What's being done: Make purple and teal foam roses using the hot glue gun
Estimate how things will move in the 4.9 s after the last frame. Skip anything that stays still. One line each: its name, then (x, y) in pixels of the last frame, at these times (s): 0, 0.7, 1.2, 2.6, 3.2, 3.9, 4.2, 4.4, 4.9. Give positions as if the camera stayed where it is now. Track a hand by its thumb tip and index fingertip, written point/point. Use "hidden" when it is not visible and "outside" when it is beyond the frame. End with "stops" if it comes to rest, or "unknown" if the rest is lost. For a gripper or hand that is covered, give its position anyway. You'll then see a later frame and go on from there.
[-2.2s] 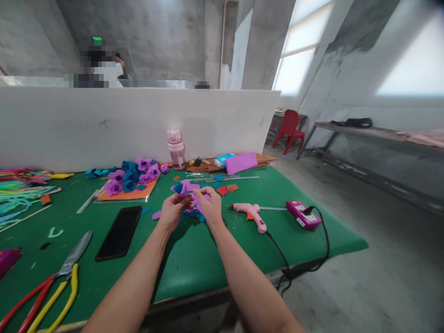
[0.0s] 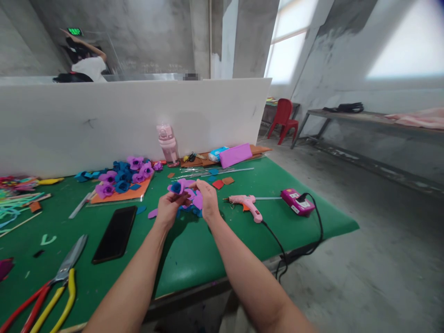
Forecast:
purple foam rose with teal center: (178, 189) (184, 198) (179, 194) (179, 192) (179, 193) (174, 192) (172, 191) (174, 192) (180, 196)
left hand: (189, 195)/(187, 193) (183, 198)/(185, 195) (179, 197)/(181, 194) (180, 196)/(180, 196) (183, 196)/(182, 198) (172, 195)/(173, 191) (172, 194)/(171, 191) (172, 194)/(172, 192) (177, 193)/(176, 193)
right hand: (198, 181)/(190, 188) (195, 182)/(183, 189) (187, 188)/(187, 190) (185, 189)/(184, 193) (186, 188)/(186, 192) (183, 190)/(181, 189) (178, 198)/(180, 190) (181, 198)/(181, 190) (186, 191)/(183, 190)

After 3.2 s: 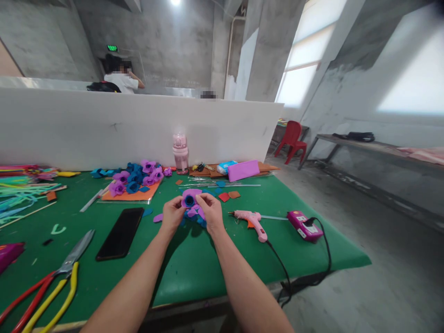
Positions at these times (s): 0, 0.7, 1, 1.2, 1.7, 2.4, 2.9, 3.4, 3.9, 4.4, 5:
left hand: (191, 204)/(190, 205) (181, 201)/(182, 197) (180, 200)/(181, 197) (181, 200)/(181, 198) (186, 200)/(185, 199) (188, 202)/(188, 199) (186, 202)/(188, 200) (184, 204)/(186, 200) (187, 202)/(186, 203) stops
right hand: (196, 196)/(195, 200) (193, 197)/(191, 196) (188, 204)/(189, 197) (190, 205)/(191, 198) (195, 199)/(193, 198) (195, 197)/(194, 199) (195, 197)/(195, 202) (194, 198)/(195, 202) (192, 200)/(194, 200) (193, 202)/(197, 204) (196, 197)/(196, 202)

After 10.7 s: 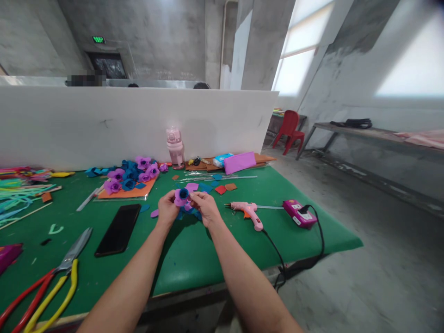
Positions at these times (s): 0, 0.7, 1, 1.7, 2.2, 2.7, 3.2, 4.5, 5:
purple foam rose with teal center: (182, 196) (185, 199) (185, 199) (184, 198) (186, 196) (184, 195) (186, 195) (182, 190) (174, 192)
right hand: (190, 193)/(189, 197) (192, 191)/(190, 193) (192, 191)/(191, 194) (197, 186)/(192, 193) (194, 190)/(191, 190) (194, 189)/(192, 194) (194, 189)/(194, 195) (183, 198)/(186, 193) (180, 198)/(182, 193)

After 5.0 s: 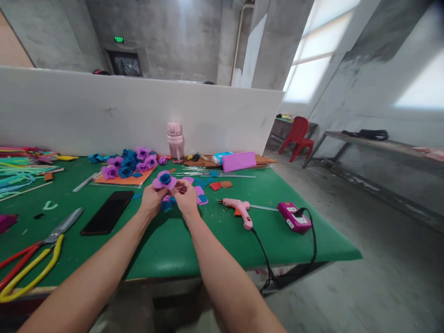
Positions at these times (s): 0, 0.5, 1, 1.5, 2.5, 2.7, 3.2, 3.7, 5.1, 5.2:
purple foam rose with teal center: (164, 180) (155, 178) (162, 165) (164, 178) (165, 181) (167, 183) (167, 183) (164, 183) (169, 186) (166, 182)
left hand: (174, 187)/(171, 184) (167, 184)/(163, 183) (170, 177)/(167, 176) (169, 185)/(168, 183) (165, 187)/(168, 187) (166, 189)/(169, 188) (166, 189)/(169, 189) (166, 188)/(167, 190) (168, 192)/(171, 194) (168, 190)/(170, 190)
right hand: (170, 188)/(173, 183) (186, 186)/(184, 183) (181, 191)/(174, 189) (181, 181)/(176, 179) (178, 178)/(174, 179) (177, 177)/(175, 178) (173, 181)/(174, 181) (173, 180)/(174, 183) (179, 176)/(179, 186) (182, 176)/(179, 185)

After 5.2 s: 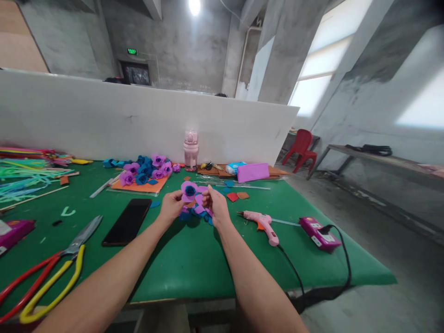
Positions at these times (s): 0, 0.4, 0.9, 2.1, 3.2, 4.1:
right hand: (208, 185)/(203, 195) (198, 193)/(198, 192) (196, 193)/(196, 193) (195, 196)/(197, 193) (198, 191)/(197, 195) (210, 184)/(200, 189)

